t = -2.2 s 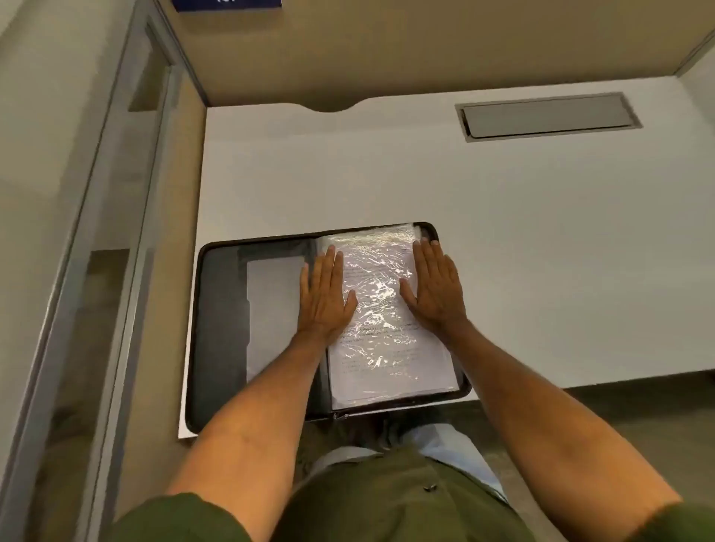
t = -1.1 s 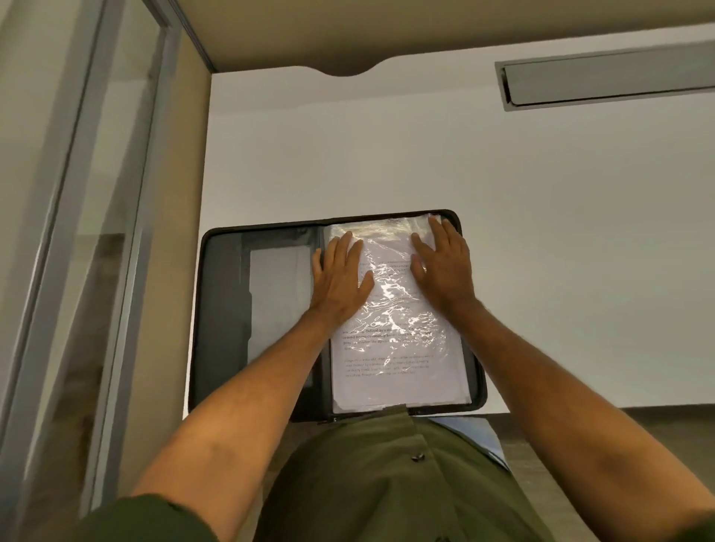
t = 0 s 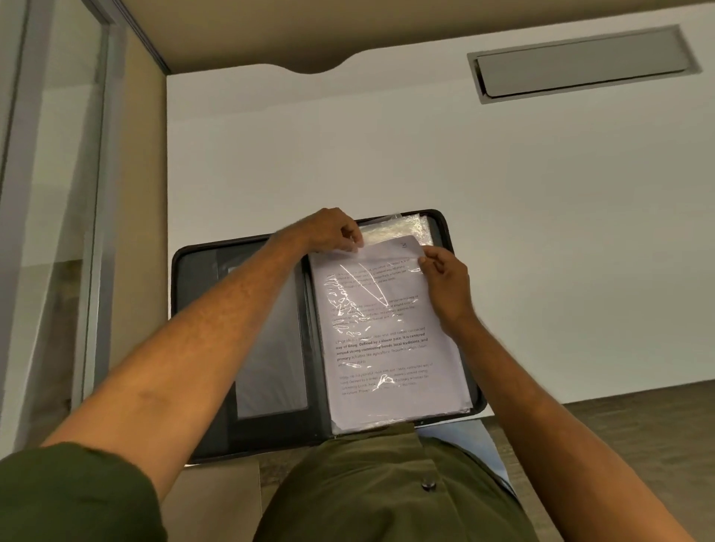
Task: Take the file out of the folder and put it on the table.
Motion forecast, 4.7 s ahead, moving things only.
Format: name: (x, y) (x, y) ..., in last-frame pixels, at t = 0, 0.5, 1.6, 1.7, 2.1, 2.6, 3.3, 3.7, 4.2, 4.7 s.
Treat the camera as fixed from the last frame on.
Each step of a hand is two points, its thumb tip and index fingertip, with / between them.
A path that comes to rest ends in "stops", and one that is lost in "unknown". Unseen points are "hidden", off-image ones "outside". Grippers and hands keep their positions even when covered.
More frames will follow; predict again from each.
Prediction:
printed paper sheet: (385, 327) (384, 328) (370, 247) (370, 247) (352, 189) (350, 149) stops
clear plastic sleeve: (383, 316) (384, 317) (382, 315) (383, 315) (382, 320) (382, 312) (383, 316) (384, 318) (383, 315) (338, 322)
left hand: (351, 250)/(359, 246) (354, 243)/(355, 246) (323, 222)/(318, 214) (320, 217)/(316, 211) (303, 165)/(303, 163) (304, 129)/(304, 132) (307, 177)/(305, 165) (320, 296)/(308, 269) (321, 291)/(311, 263) (287, 272)/(304, 273)
right hand: (424, 259)/(415, 254) (424, 263)/(417, 256) (419, 274)/(415, 266) (419, 274)/(415, 266) (419, 275)/(415, 267) (420, 275)/(414, 268) (419, 273)/(414, 267) (418, 276)/(414, 268) (412, 279)/(408, 278) (340, 275)/(317, 294)

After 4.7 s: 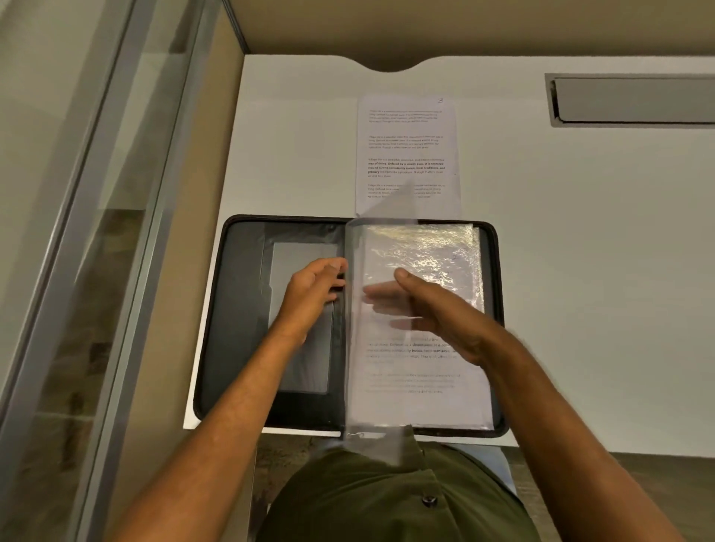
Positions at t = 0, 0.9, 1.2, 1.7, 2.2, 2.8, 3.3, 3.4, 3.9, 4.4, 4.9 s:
printed paper sheet: (418, 333) (418, 333) (418, 333) (418, 333) (418, 333) (418, 331) (420, 335) (420, 335) (423, 321) (416, 254) (407, 258)
clear plastic sleeve: (380, 318) (286, 320) (290, 318) (283, 321) stops
left hand: (332, 261)/(347, 265) (240, 297)/(239, 309) (242, 296)/(239, 301) (355, 295)/(352, 271) (387, 255)/(388, 227) (376, 236)/(393, 249) (409, 259)/(409, 253) (412, 260)/(414, 248) (414, 234)/(413, 235) (407, 172)/(406, 174) (376, 197)/(352, 176)
right hand: (392, 272)/(361, 288) (305, 337)/(300, 310) (410, 276)/(413, 251) (435, 273)/(461, 243) (445, 272)/(445, 254) (460, 276)/(473, 245) (470, 289)/(467, 259) (472, 291)/(467, 259) (468, 287)/(470, 259) (455, 283)/(453, 271) (460, 291)/(454, 273)

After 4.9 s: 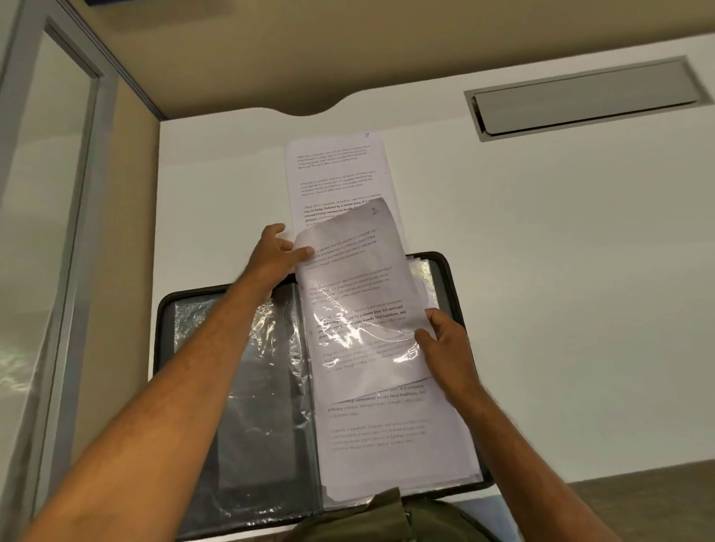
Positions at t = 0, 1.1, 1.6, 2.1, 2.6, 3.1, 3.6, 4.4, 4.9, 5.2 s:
printed paper sheet: (360, 306) (351, 269) (354, 239) (345, 205) (345, 199) (343, 191) stops
clear plastic sleeve: (383, 378) (380, 377) (383, 377) (383, 371) (384, 370) (381, 371) (242, 403) (245, 400) stops
left hand: (314, 249)/(287, 229) (302, 226)/(297, 224) (301, 210)/(300, 212) (292, 179)/(291, 182) (298, 191)/(288, 180) (298, 308)/(301, 301) (195, 352)/(258, 354) (192, 401)/(191, 422) (218, 398)/(181, 381) (294, 367)/(281, 342)
right hand: (419, 333)/(409, 314) (418, 321)/(412, 317) (416, 322)/(415, 313) (419, 320)/(416, 311) (424, 319)/(418, 311) (382, 339)/(372, 346) (249, 379)/(236, 366) (235, 440)/(230, 399) (325, 362)/(319, 333) (392, 323)/(400, 293)

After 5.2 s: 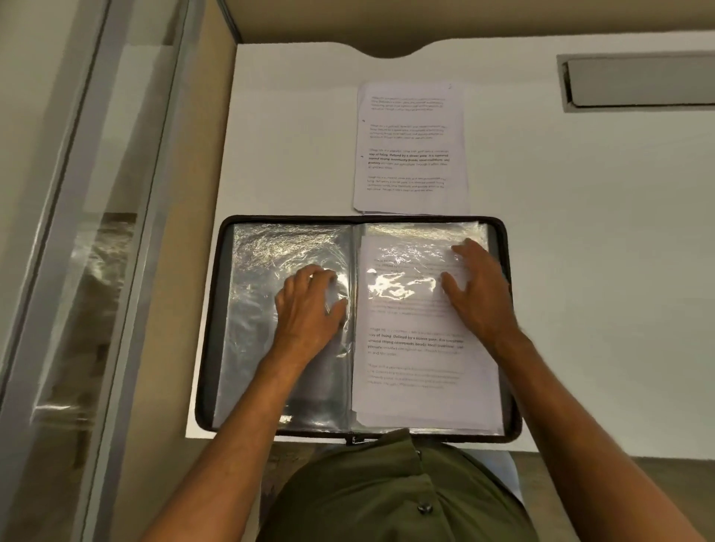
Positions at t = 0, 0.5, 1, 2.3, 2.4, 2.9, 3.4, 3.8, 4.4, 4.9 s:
printed paper sheet: (425, 326) (425, 326) (432, 330) (422, 255) (424, 241) (416, 244) (416, 181) (413, 144) stops
left hand: (344, 301)/(334, 276) (391, 260)/(385, 235) (399, 234)/(406, 236) (411, 174)/(411, 174) (410, 162)/(413, 158) (372, 211)/(370, 202) (368, 150)/(369, 147) (366, 118)/(364, 117) (360, 175)/(365, 170) (363, 276)/(364, 263)
right hand: (444, 278)/(455, 251) (450, 267)/(468, 239) (455, 266)/(455, 243) (465, 274)/(466, 257) (466, 274)/(464, 260) (467, 279)/(463, 267) (465, 280)/(466, 268) (467, 279)/(466, 267) (468, 278)/(466, 268) (461, 302)/(449, 302)

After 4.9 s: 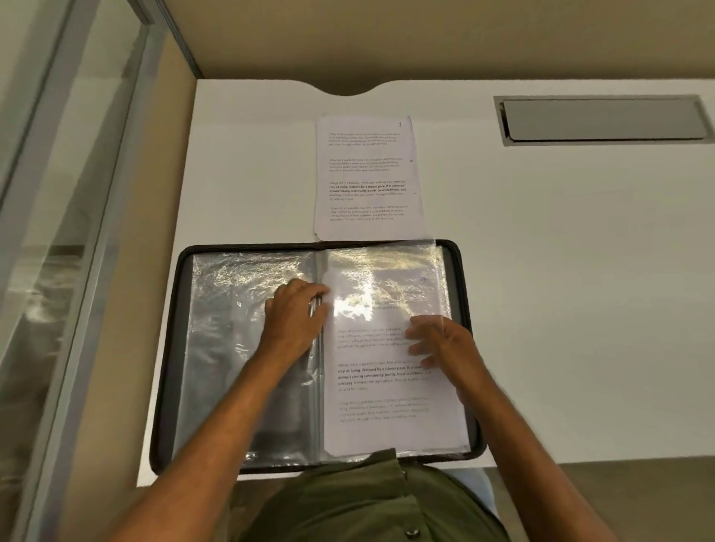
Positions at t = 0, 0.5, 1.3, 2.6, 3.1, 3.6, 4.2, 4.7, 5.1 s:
printed paper sheet: (391, 358) (391, 358) (391, 358) (391, 358) (391, 358) (392, 359) (391, 356) (379, 278) (376, 261)
clear plastic sleeve: (391, 344) (355, 346) (251, 354) stops
left hand: (326, 303)/(326, 289) (323, 308)/(327, 303) (219, 327)/(225, 336) (354, 301)/(350, 269) (349, 266)/(362, 271) (368, 274)/(375, 266) (373, 264)/(376, 268) (364, 197)/(368, 199) (354, 178)/(353, 166)
right hand: (420, 323)/(409, 324) (365, 313)/(343, 317) (234, 385)/(226, 365) (409, 294)/(426, 265) (417, 293)/(417, 268) (427, 288)/(423, 273) (428, 289)/(428, 274) (419, 300)/(423, 289) (422, 303)/(421, 296)

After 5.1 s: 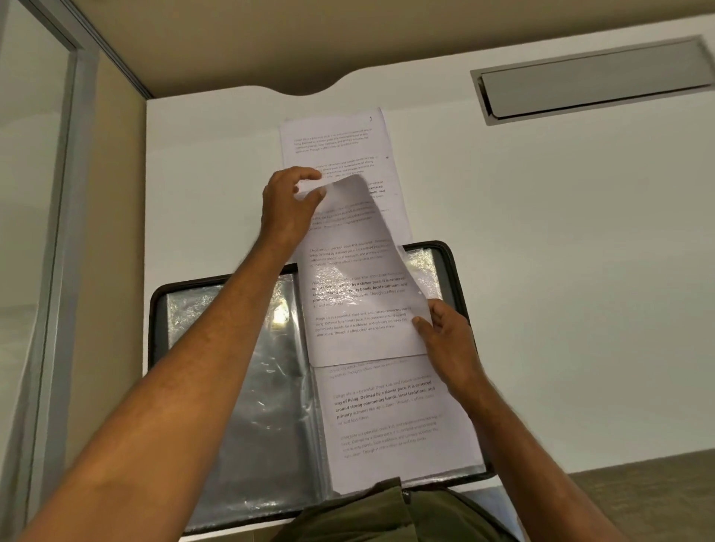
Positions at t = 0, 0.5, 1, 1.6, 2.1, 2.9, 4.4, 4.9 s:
printed paper sheet: (360, 277) (361, 273) (344, 206) (340, 183) stops
clear plastic sleeve: (385, 367) (388, 366) (386, 368) (386, 366) (387, 365) (328, 392) (243, 392) (243, 392)
left hand: (322, 190)/(319, 177) (312, 252)/(301, 260) (293, 184)/(291, 185) (283, 167)/(281, 163) (288, 197)/(288, 191) (261, 357)/(294, 357) (247, 393)/(218, 370) (337, 337)/(326, 304)
right hand: (415, 316)/(413, 308) (417, 319)/(415, 308) (418, 319)/(414, 308) (416, 314)/(413, 306) (416, 314)/(412, 308) (306, 360)/(286, 361) (386, 329)/(383, 296) (394, 305)/(421, 265)

